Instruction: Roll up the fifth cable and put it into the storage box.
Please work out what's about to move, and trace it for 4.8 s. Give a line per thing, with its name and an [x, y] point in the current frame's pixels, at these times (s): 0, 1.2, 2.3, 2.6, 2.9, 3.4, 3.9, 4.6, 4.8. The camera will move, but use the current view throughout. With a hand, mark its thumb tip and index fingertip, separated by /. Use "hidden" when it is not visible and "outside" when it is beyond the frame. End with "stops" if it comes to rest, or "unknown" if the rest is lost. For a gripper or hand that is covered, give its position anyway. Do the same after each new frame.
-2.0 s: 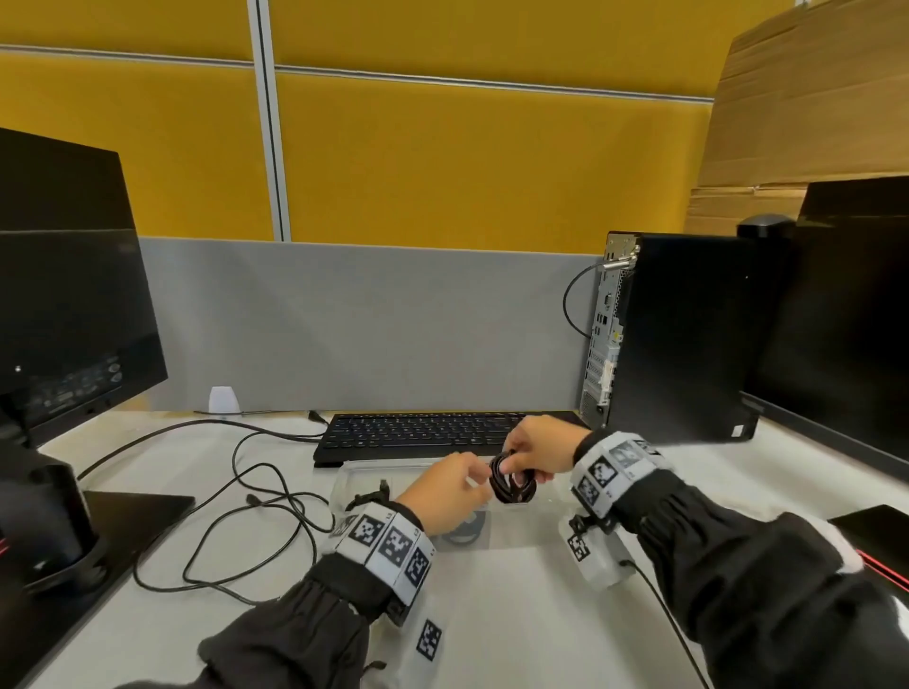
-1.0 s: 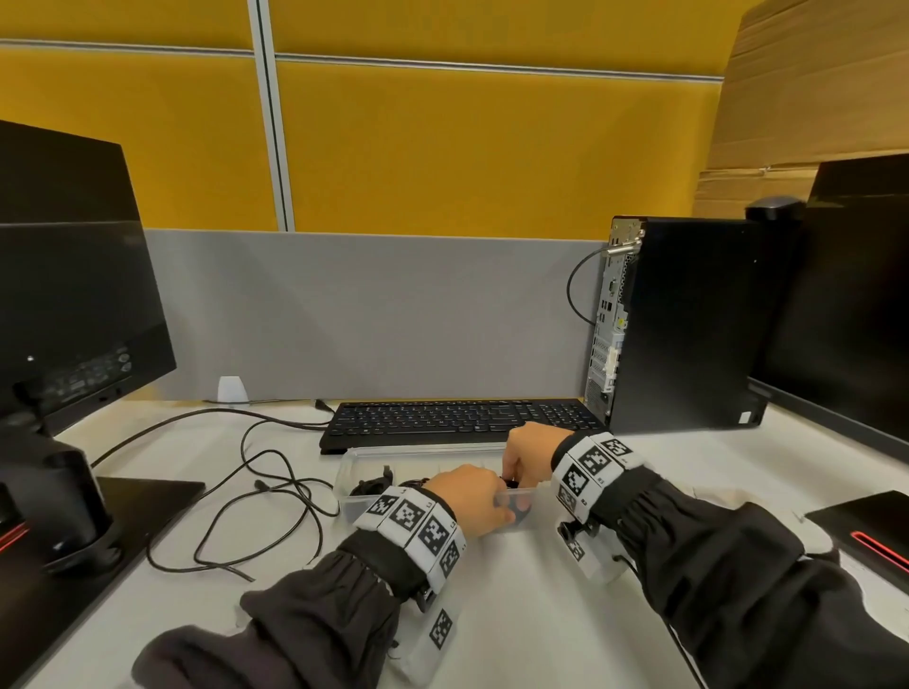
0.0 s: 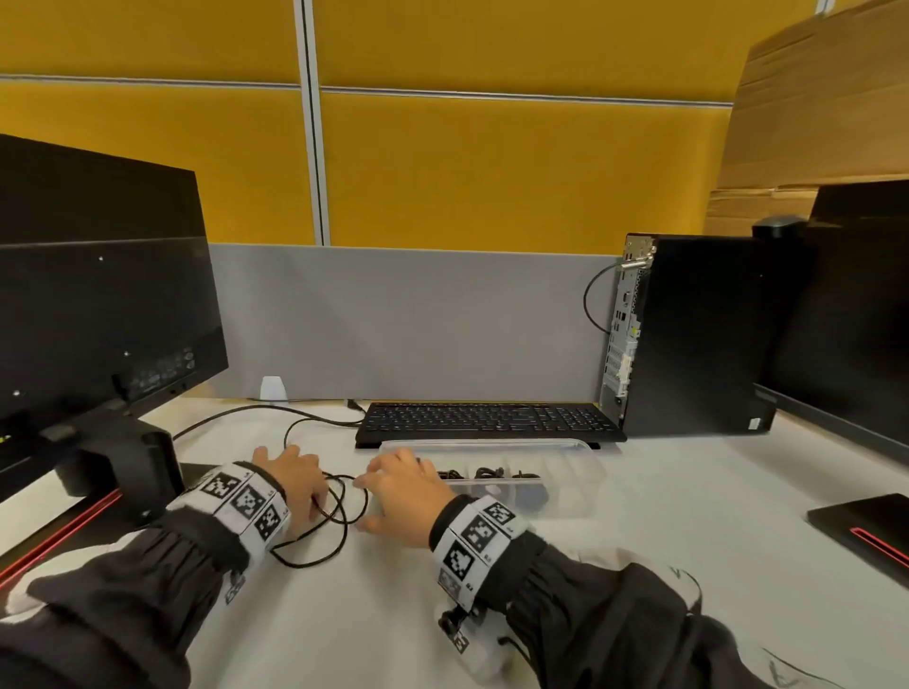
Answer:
black cable: [324, 511] [521, 400] [560, 278] [543, 279] [478, 338] [479, 330] [500, 349] [501, 341] [466, 324]
left hand: [312, 521]/[329, 503] [456, 391]/[437, 423] [477, 303]/[481, 340] [486, 299]/[525, 290] [427, 302]/[448, 284] [464, 315]/[489, 320] [504, 332]/[524, 373] [492, 338]/[510, 371] [433, 302]/[462, 308]
right hand: [359, 519]/[357, 477] [530, 409]/[536, 350] [614, 271]/[595, 297] [557, 324]/[543, 326] [457, 419]/[433, 429] [492, 388]/[480, 399] [508, 348]/[493, 344] [508, 337]/[500, 358] [464, 425]/[458, 451]

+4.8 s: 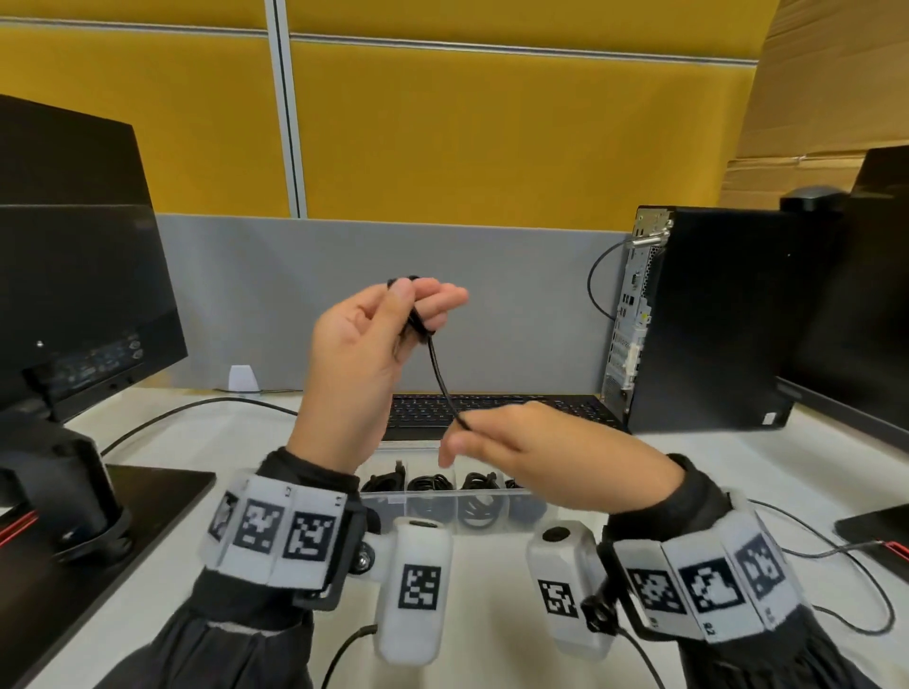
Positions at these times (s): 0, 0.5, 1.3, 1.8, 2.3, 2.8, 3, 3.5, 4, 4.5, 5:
black cable: [418, 324] [473, 324] [431, 324] [447, 315] [375, 333] [334, 320] [415, 324] [457, 362] [421, 318] [445, 346] [410, 310]
left hand: [407, 283]/[444, 290] [484, 315]/[510, 322] [447, 311]/[470, 319] [457, 289]/[484, 294] [413, 333]/[372, 357] [359, 308]/[353, 359] [435, 323]/[441, 361] [473, 340]/[472, 383] [387, 264]/[417, 322] [458, 292]/[478, 340] [422, 276]/[452, 290]
right hand: [446, 437]/[440, 468] [500, 333]/[466, 332] [455, 456]/[434, 471] [462, 423]/[445, 443] [555, 353]/[560, 384] [592, 340]/[618, 284] [492, 337]/[493, 285] [578, 263]/[560, 301] [544, 301]/[523, 334] [496, 330]/[495, 372] [461, 390]/[459, 414]

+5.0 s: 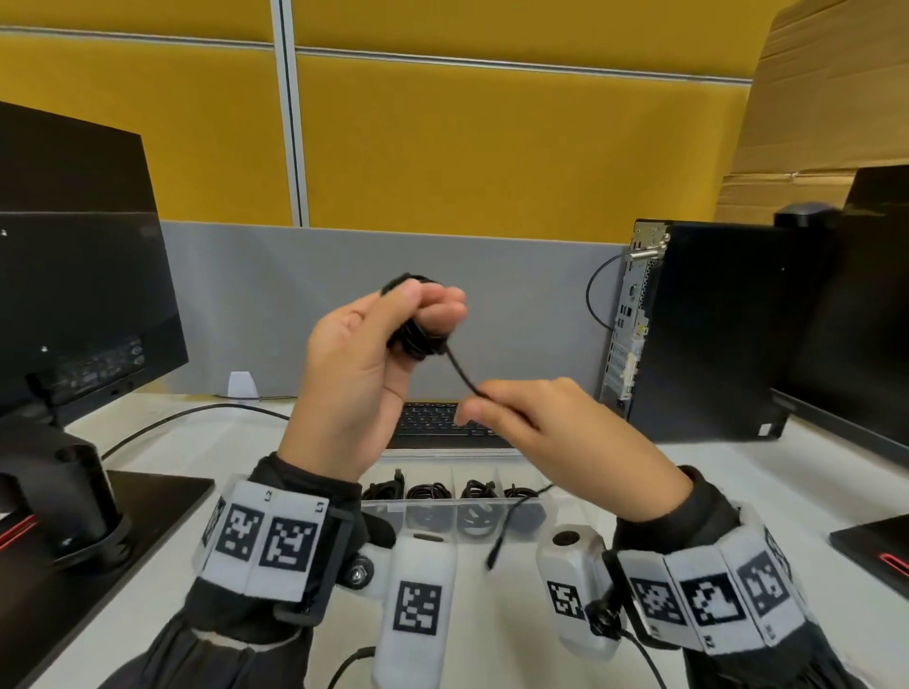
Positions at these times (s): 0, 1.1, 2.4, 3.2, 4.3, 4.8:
black cable: [415, 321] [414, 331] [500, 384] [508, 379] [488, 373] [477, 360]
left hand: [427, 288]/[457, 303] [393, 285]/[443, 313] [515, 375]/[527, 410] [499, 343]/[496, 394] [466, 337]/[483, 380] [466, 335]/[479, 367]
right hand: [463, 400]/[461, 423] [440, 448]/[451, 475] [513, 354]/[493, 383] [532, 332]/[513, 332] [476, 416]/[461, 346] [498, 339]/[488, 327]

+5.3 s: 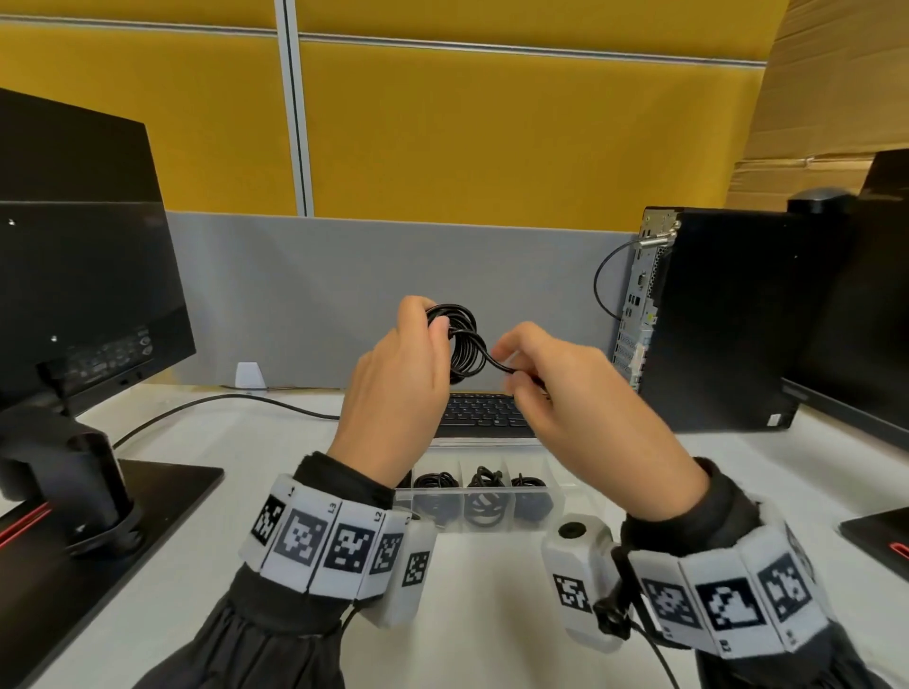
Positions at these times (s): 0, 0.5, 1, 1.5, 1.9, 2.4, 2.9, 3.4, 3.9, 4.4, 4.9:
black cable: [457, 342] [473, 357] [482, 352] [502, 367] [500, 361] [492, 372] [505, 359] [490, 392] [487, 423] [526, 405] [570, 434]
left hand: [447, 316]/[448, 321] [475, 344]/[462, 356] [476, 319]/[463, 366] [497, 339]/[503, 363] [503, 334]/[507, 353] [514, 374]/[501, 363] [524, 388]/[513, 354] [537, 410]/[526, 379] [518, 467]/[530, 438] [559, 434]/[551, 440] [611, 465]/[610, 444]
right hand: [512, 364]/[490, 350] [495, 358]/[477, 356] [571, 301]/[562, 304] [516, 344]/[505, 327] [514, 333]/[509, 315] [503, 355]/[495, 319] [518, 340]/[499, 325] [492, 368]/[474, 372] [489, 396]/[471, 414] [514, 410]/[520, 389] [568, 435]/[561, 433]

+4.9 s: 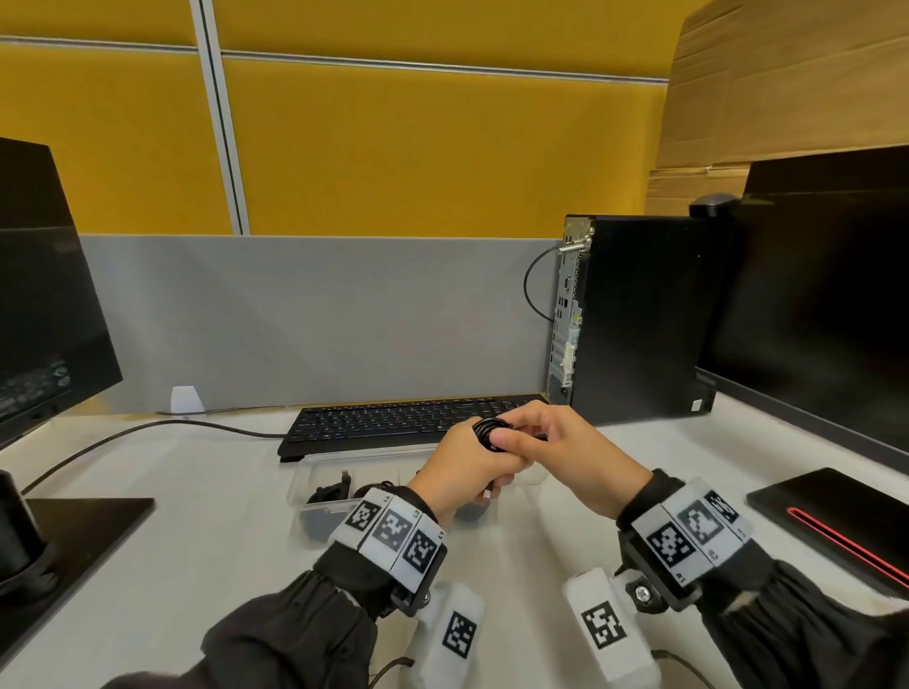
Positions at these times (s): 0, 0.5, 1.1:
black cable: [491, 433] [520, 425] [515, 491]
left hand: [529, 459]/[531, 440] [476, 420]/[470, 420] [469, 483]/[465, 477]
right hand: [488, 435]/[481, 434] [514, 410]/[512, 403] [509, 479]/[512, 458]

